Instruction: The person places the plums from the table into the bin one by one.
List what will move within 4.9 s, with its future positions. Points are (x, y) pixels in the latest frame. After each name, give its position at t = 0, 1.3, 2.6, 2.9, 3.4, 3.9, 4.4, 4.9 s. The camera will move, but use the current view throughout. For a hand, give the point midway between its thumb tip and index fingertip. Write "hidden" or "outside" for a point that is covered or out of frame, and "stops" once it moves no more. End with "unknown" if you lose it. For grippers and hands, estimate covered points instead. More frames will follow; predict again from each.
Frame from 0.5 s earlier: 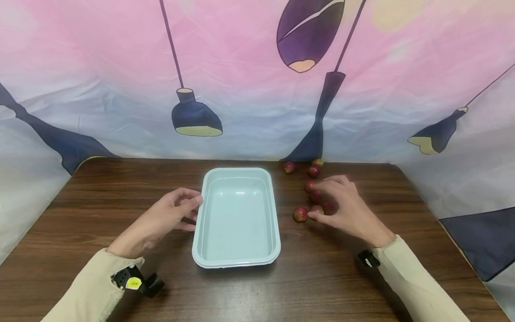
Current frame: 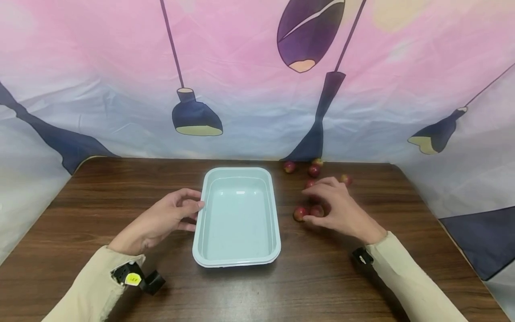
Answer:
red-yellow plum: (300, 214) (300, 213) (304, 206) (304, 205) (303, 205) (297, 203) (290, 202) (283, 203)
right hand: (298, 206) (293, 216) (296, 210) (296, 208) (296, 208) (289, 206) (282, 205) (275, 206)

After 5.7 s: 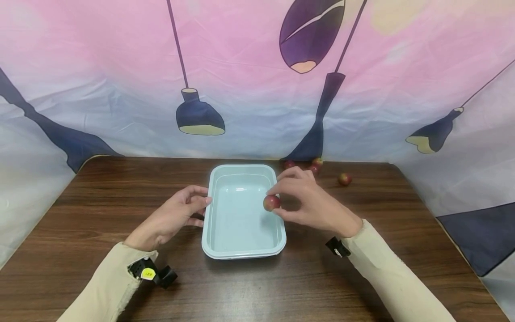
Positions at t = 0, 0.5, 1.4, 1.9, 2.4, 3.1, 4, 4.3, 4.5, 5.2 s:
red-yellow plum: (271, 203) (261, 215) stops
right hand: (263, 207) (259, 210) (274, 211) (286, 209) (300, 209) (308, 208) (310, 213) stops

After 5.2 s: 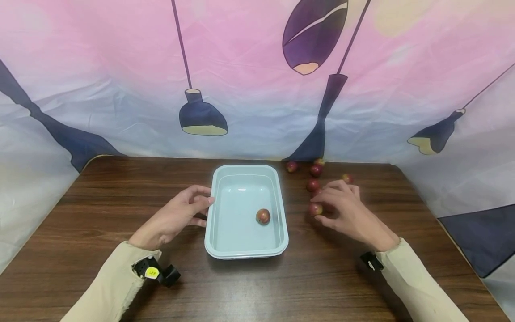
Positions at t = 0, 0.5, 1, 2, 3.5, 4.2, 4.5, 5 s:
red-green plum: (315, 209) (309, 208) (303, 207) (290, 206) (268, 213) (265, 238) stops
right hand: (308, 213) (302, 211) (296, 210) (281, 209) (260, 218) (272, 215) (282, 212) (295, 208)

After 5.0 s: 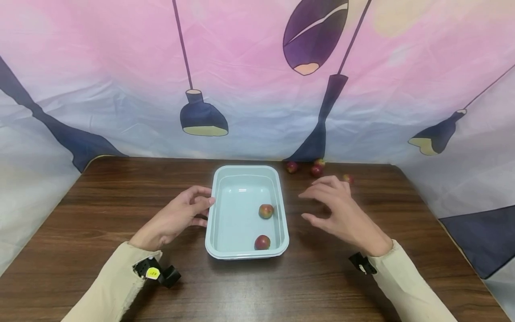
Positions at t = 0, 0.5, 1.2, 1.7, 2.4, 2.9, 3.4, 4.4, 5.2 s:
right hand: (295, 208) (306, 207) (319, 204) (326, 200) (328, 202) (328, 205) (325, 209) (323, 207) (317, 203)

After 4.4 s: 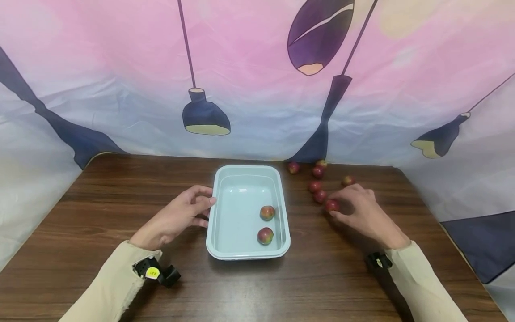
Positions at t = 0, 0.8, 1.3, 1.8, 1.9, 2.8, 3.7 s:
dark red plum: (332, 206) (325, 202) (318, 200) (310, 197) (308, 196) (292, 190) (279, 188)
right hand: (324, 208) (318, 204) (310, 202) (302, 201) (301, 200) (283, 193) (270, 192)

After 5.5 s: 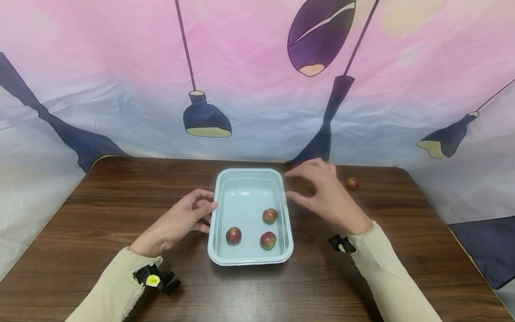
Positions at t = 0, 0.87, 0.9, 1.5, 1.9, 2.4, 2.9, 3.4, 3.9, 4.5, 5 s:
right hand: (280, 187) (299, 175) (300, 174) (312, 171) (317, 170) (325, 170) (330, 173) (337, 179) (345, 180) stops

